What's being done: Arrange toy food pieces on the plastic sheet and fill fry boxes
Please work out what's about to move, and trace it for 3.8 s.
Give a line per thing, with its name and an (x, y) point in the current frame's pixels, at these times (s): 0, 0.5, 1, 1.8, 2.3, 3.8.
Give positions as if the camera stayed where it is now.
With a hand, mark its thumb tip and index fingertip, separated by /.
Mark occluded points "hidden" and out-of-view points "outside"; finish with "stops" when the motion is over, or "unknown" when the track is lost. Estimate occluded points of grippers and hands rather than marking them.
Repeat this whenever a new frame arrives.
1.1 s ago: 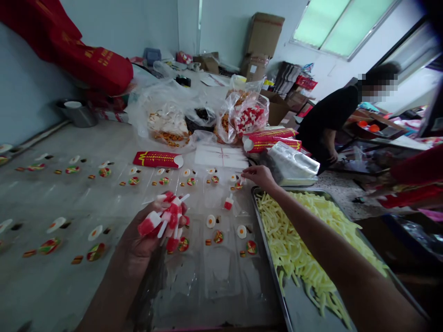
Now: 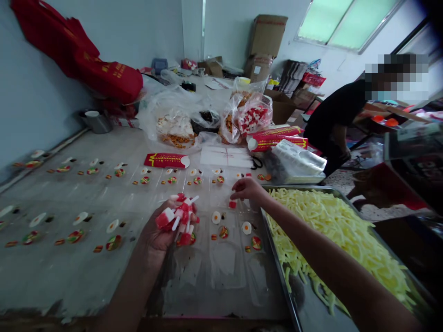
bunch of red-and-white toy popsicles: (179, 217) (193, 196) (191, 203) (171, 188) (149, 192) (126, 197)
red-and-white toy popsicle: (233, 202) (226, 170) hidden hidden hidden hidden
left hand: (181, 202)/(185, 199) (194, 185)/(198, 184) (192, 191)/(194, 187) (171, 177)/(171, 175) (149, 183)/(149, 180) (123, 187)/(121, 188)
right hand: (229, 197)/(233, 192) (227, 178)/(224, 179) (202, 193)/(205, 194) (195, 182)/(192, 180) (181, 173)/(185, 171) (126, 200)/(118, 201)

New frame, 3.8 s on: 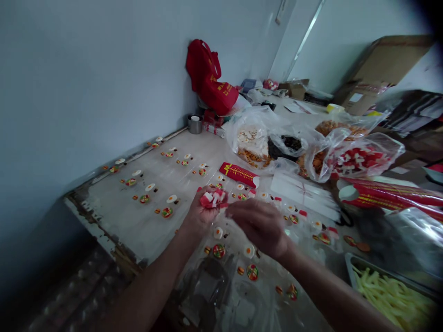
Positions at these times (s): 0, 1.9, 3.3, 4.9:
bunch of red-and-white toy popsicles: (213, 198) hidden hidden (114, 163)
right hand: (235, 211)/(229, 210) (180, 182)/(177, 179) (170, 157)/(172, 157) unknown

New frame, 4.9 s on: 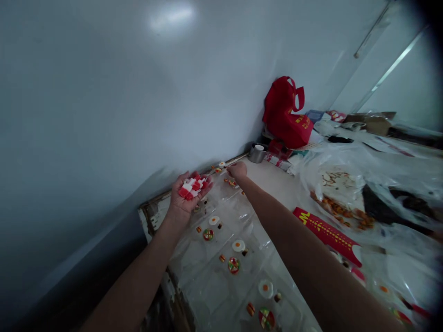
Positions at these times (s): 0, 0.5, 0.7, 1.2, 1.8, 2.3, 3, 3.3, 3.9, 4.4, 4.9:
bunch of red-and-white toy popsicles: (192, 187) (190, 193) (192, 200) (175, 206) (151, 214) (176, 224) (170, 231) (184, 235) (171, 248) (197, 252) (211, 255)
red-and-white toy popsicle: hidden hidden hidden (209, 205) (193, 192) stops
left hand: (189, 175)/(195, 174) (182, 180)/(193, 175) (188, 187)/(195, 185) unknown

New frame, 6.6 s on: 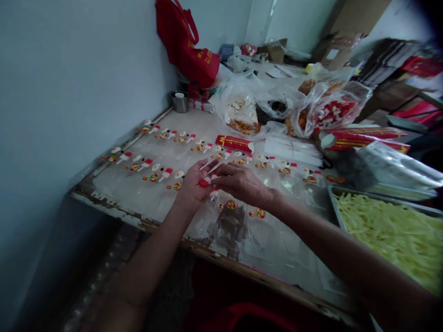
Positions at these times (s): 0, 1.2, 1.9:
left hand: (210, 161)/(219, 160) (241, 158)/(234, 152) (222, 193)/(216, 188)
right hand: (217, 188)/(212, 186) (291, 178)/(286, 182) (277, 199)/(282, 189)

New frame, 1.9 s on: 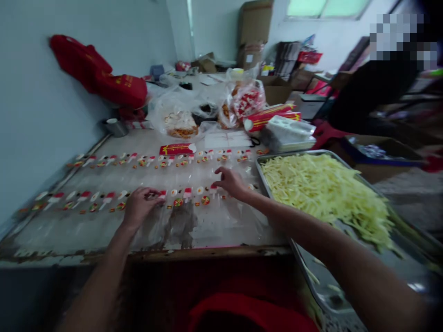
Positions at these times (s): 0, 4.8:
right hand: (212, 185)/(214, 174) (279, 94)/(273, 105)

